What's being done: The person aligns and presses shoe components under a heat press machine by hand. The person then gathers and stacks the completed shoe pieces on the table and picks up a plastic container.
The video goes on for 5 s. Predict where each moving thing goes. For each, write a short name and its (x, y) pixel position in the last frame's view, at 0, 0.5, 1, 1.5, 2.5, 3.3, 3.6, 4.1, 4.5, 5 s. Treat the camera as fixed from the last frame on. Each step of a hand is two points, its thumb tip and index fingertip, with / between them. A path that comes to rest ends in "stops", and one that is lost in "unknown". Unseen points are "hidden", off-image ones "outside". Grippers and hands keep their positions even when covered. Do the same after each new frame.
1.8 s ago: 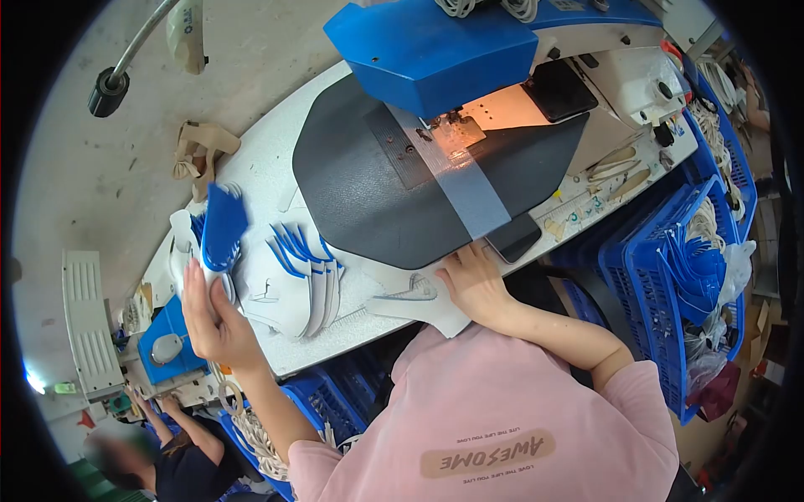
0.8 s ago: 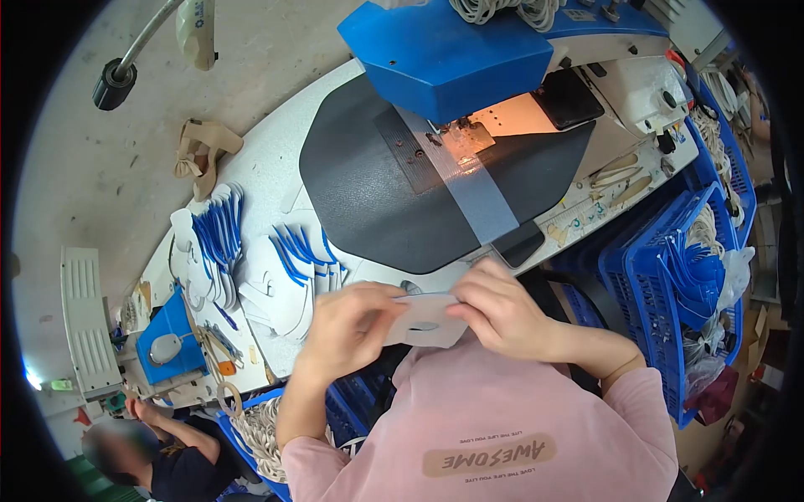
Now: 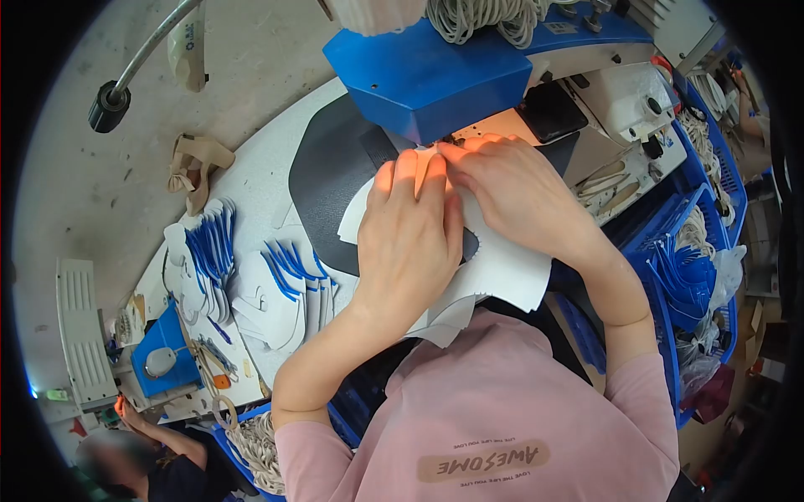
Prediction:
white and blue shoe upper piece: (472, 226) (462, 202) (404, 186) (339, 124) (265, 304) stops
white and blue shoe upper piece: (442, 326) (442, 326) (442, 326) (442, 326) (412, 309) (414, 307) (412, 305) (441, 240) (465, 233) (469, 214)
left hand: (448, 201)/(437, 165) (439, 197)/(424, 203) (432, 175)/(410, 153) (408, 146)/(396, 119) (371, 280)/(363, 260) (375, 278)/(377, 268) (397, 307)/(400, 295) (421, 352)/(424, 334) (458, 235)/(444, 198) (446, 198)/(436, 163)
right hand: (467, 180)/(454, 165) (475, 156)/(472, 146) (463, 170)/(455, 156) (467, 176)/(445, 162) (429, 285)/(437, 273) (433, 284)/(431, 269) (430, 288)/(424, 277) (472, 203)/(472, 189) (467, 182)/(462, 164) (455, 161)/(448, 148)

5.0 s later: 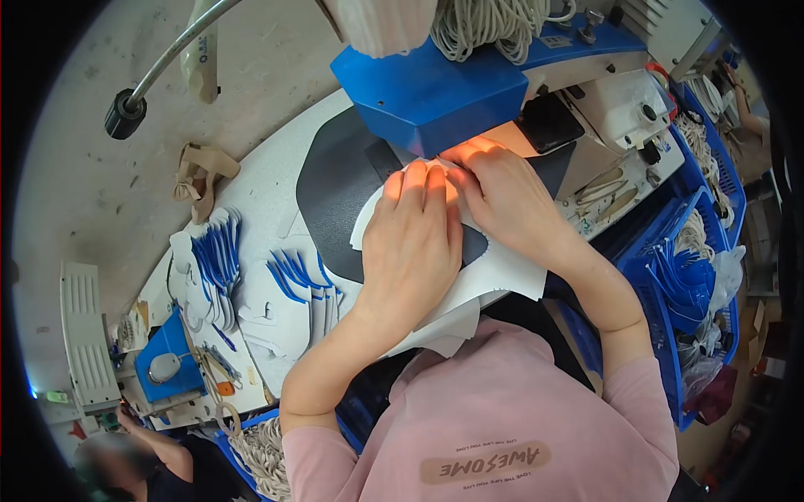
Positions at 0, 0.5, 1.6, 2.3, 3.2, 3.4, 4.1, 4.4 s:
white and blue shoe upper piece: (470, 223) (457, 212) (347, 158) (270, 311) (270, 311) (270, 311) (270, 311) hidden
white and blue shoe upper piece: (445, 331) (445, 331) (445, 331) (416, 319) (470, 232) (466, 226) (409, 193) (352, 144)
left hand: (447, 209)/(438, 176) (439, 215)/(429, 194) (362, 202)/(355, 169) (387, 319)/(377, 298) (446, 220)/(442, 184) (440, 209)/(434, 176) (429, 190)/(418, 172) (408, 169)/(400, 147)
right hand: (456, 173)/(450, 161) (500, 169)/(497, 163) (463, 331)/(454, 323) (429, 304)/(436, 298) (471, 197)/(456, 178) (463, 184)/(454, 168) (470, 184)/(460, 173) (459, 192)/(446, 181)

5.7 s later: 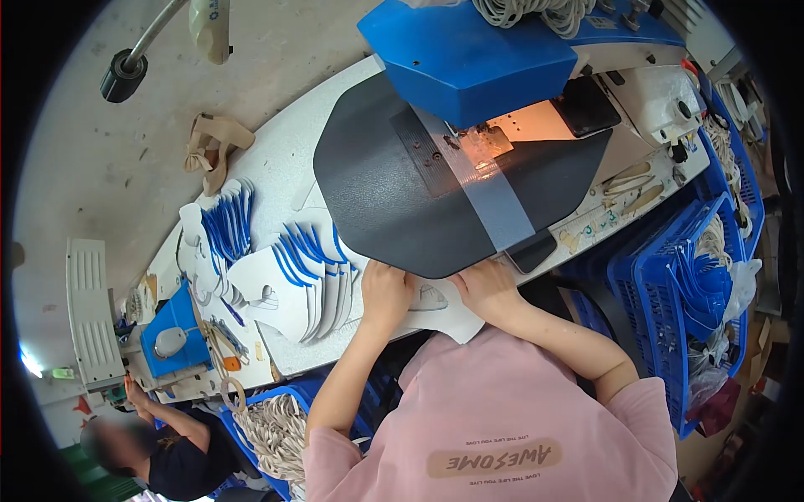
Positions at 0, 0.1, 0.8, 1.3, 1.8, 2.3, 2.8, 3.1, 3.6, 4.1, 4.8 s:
white and blue shoe upper piece: (435, 299) (434, 299) (414, 363) (471, 213) (500, 203) (489, 189) (405, 138) (372, 100) (204, 240) (265, 292) (265, 292)
white and blue shoe upper piece: hidden hidden (456, 300) (456, 300) (456, 300) (456, 300) (456, 300) (456, 300) (456, 300) (434, 299) (466, 330)
left hand: (404, 273)/(406, 254) (401, 271)/(404, 255) (402, 291)/(410, 288) (461, 284)/(468, 253) (478, 187)/(469, 151) (464, 179)/(456, 171) (451, 151)/(441, 130) (434, 127)/(422, 111) (236, 262)/(215, 239) (402, 265)/(403, 250) (425, 307)/(428, 298)
right hand: (451, 280)/(457, 267) (452, 281)/(457, 268) (464, 331)/(455, 319) (506, 183)/(500, 162) (496, 156)/(484, 135) (523, 143)/(519, 135) (496, 167)/(485, 151) (497, 170)/(485, 156) (463, 280)/(463, 272) (450, 286)/(455, 266) (494, 290)/(491, 269)

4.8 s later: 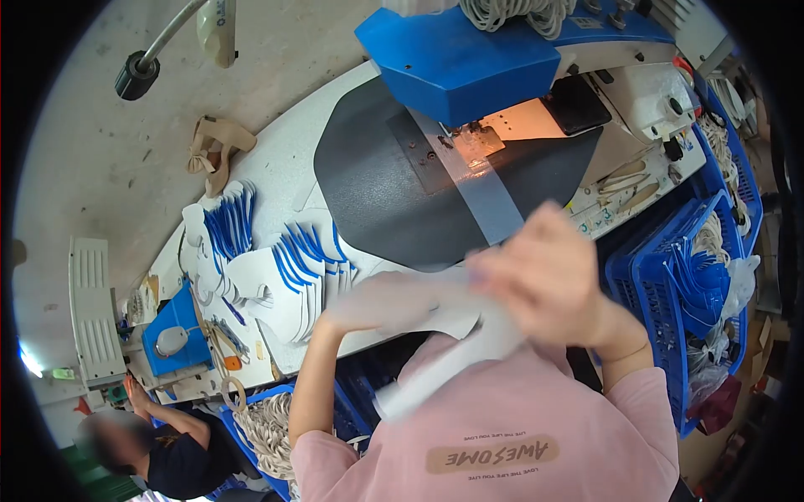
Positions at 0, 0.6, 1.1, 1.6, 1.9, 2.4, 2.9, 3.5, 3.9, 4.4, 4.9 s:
white and blue shoe upper piece: (459, 320) (495, 208) (492, 192) (451, 175) (389, 125) (356, 125) (268, 279) stops
white and blue shoe upper piece: hidden (455, 293) (455, 293) (455, 293) (455, 293) (455, 293) (428, 300) (432, 289) (454, 261) (494, 210) (486, 189)
left hand: (422, 303)/(425, 295) (481, 203)/(471, 166) (473, 179)/(461, 151) (451, 164)/(437, 152) (443, 149)/(427, 124) (379, 174)/(372, 142) (339, 276)/(324, 257) (405, 285)/(408, 269) (418, 307)/(416, 287) (472, 206)/(465, 172) (459, 180)/(455, 148)
right hand: (485, 281)/(482, 260) (495, 175)/(485, 147) (490, 148)/(480, 130) (500, 151)/(492, 141) (488, 165)/(474, 149) (475, 326)/(466, 316) (440, 281)/(447, 271) (448, 281)/(445, 263) (496, 235)/(494, 214) (502, 177)/(488, 156) (490, 147)/(486, 137)

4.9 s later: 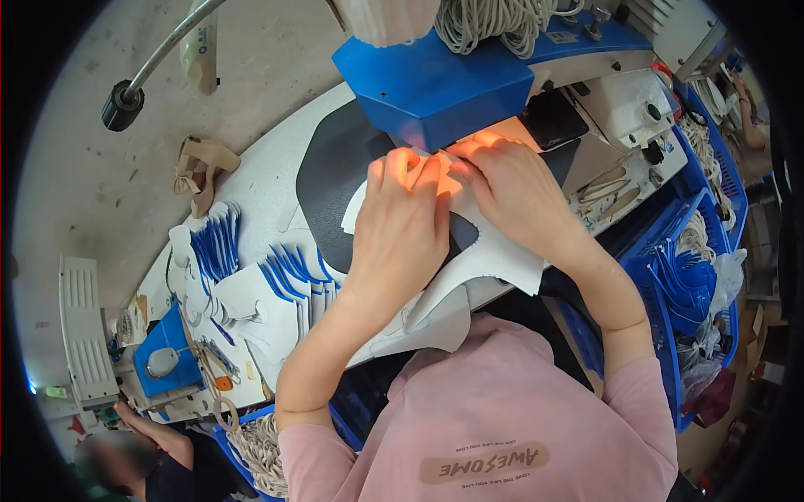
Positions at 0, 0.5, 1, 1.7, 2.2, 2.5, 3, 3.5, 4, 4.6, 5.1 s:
white and blue shoe upper piece: (462, 211) (423, 197) (345, 129) (265, 297) (265, 297) (265, 297) (265, 297) (265, 297) (265, 297) hidden hidden
white and blue shoe upper piece: (442, 326) (442, 326) (442, 326) (419, 322) (418, 314) (431, 240) (466, 222) (445, 200) (350, 137) (240, 293) hidden
stack of white and blue shoe uppers: (284, 300) (284, 300) (284, 300) (284, 300) (284, 300) (284, 300) (284, 300) (284, 300) (284, 300) (284, 300) (269, 377)
left hand: (437, 201)/(432, 170) (426, 179)/(417, 160) (403, 155)/(392, 136) (350, 300)/(340, 282) (394, 308)/(393, 293) (415, 241)/(406, 214) (461, 217)/(443, 180) (448, 199)/(435, 175) (411, 160)/(397, 140) (282, 304)/(265, 289) (310, 332)/(280, 324)
right hand: (466, 167)/(463, 158) (473, 173)/(467, 165) (464, 190)/(449, 175) (429, 296)/(429, 282) (429, 304)/(424, 287) (471, 221)/(459, 193) (465, 187)/(453, 162) (474, 166)/(466, 154) (461, 182)/(450, 171) (396, 349)/(390, 339) (321, 291)/(323, 277)

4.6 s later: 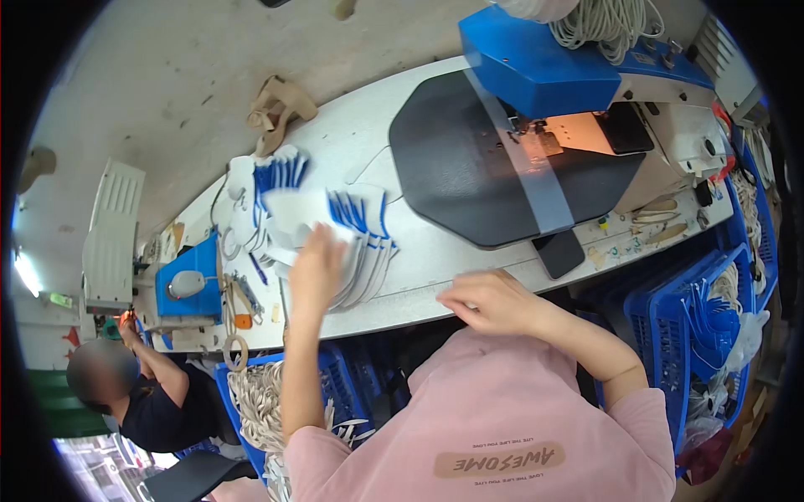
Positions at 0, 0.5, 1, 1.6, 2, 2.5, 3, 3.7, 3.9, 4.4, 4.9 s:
stack of white and blue shoe uppers: (342, 251) (335, 280) (326, 305) (337, 303) (345, 280) (350, 238) (369, 130) (359, 137) stops
white rounded strip: (364, 164) (364, 164) (346, 164) (312, 290) (325, 277) (333, 230) (348, 118) (327, 131) (327, 131) hidden hidden
left hand: (340, 245)/(326, 228) (359, 281)/(329, 268) (329, 320)/(302, 308) (336, 313)/(309, 310) (357, 299)/(325, 298) (350, 298)/(316, 295) (349, 302)/(346, 295) (348, 308)/(348, 301) (349, 308)/(349, 302) (393, 339)/(371, 322) outside
right hand: (449, 309)/(444, 299) (382, 243)/(385, 232) (367, 177)/(355, 158) (366, 256)/(387, 225) (370, 240)/(402, 220) (373, 222)/(382, 211) (381, 118)/(406, 107) (394, 217)/(405, 185) (417, 290)/(413, 267) (543, 389)/(538, 375) (578, 418)/(577, 401)

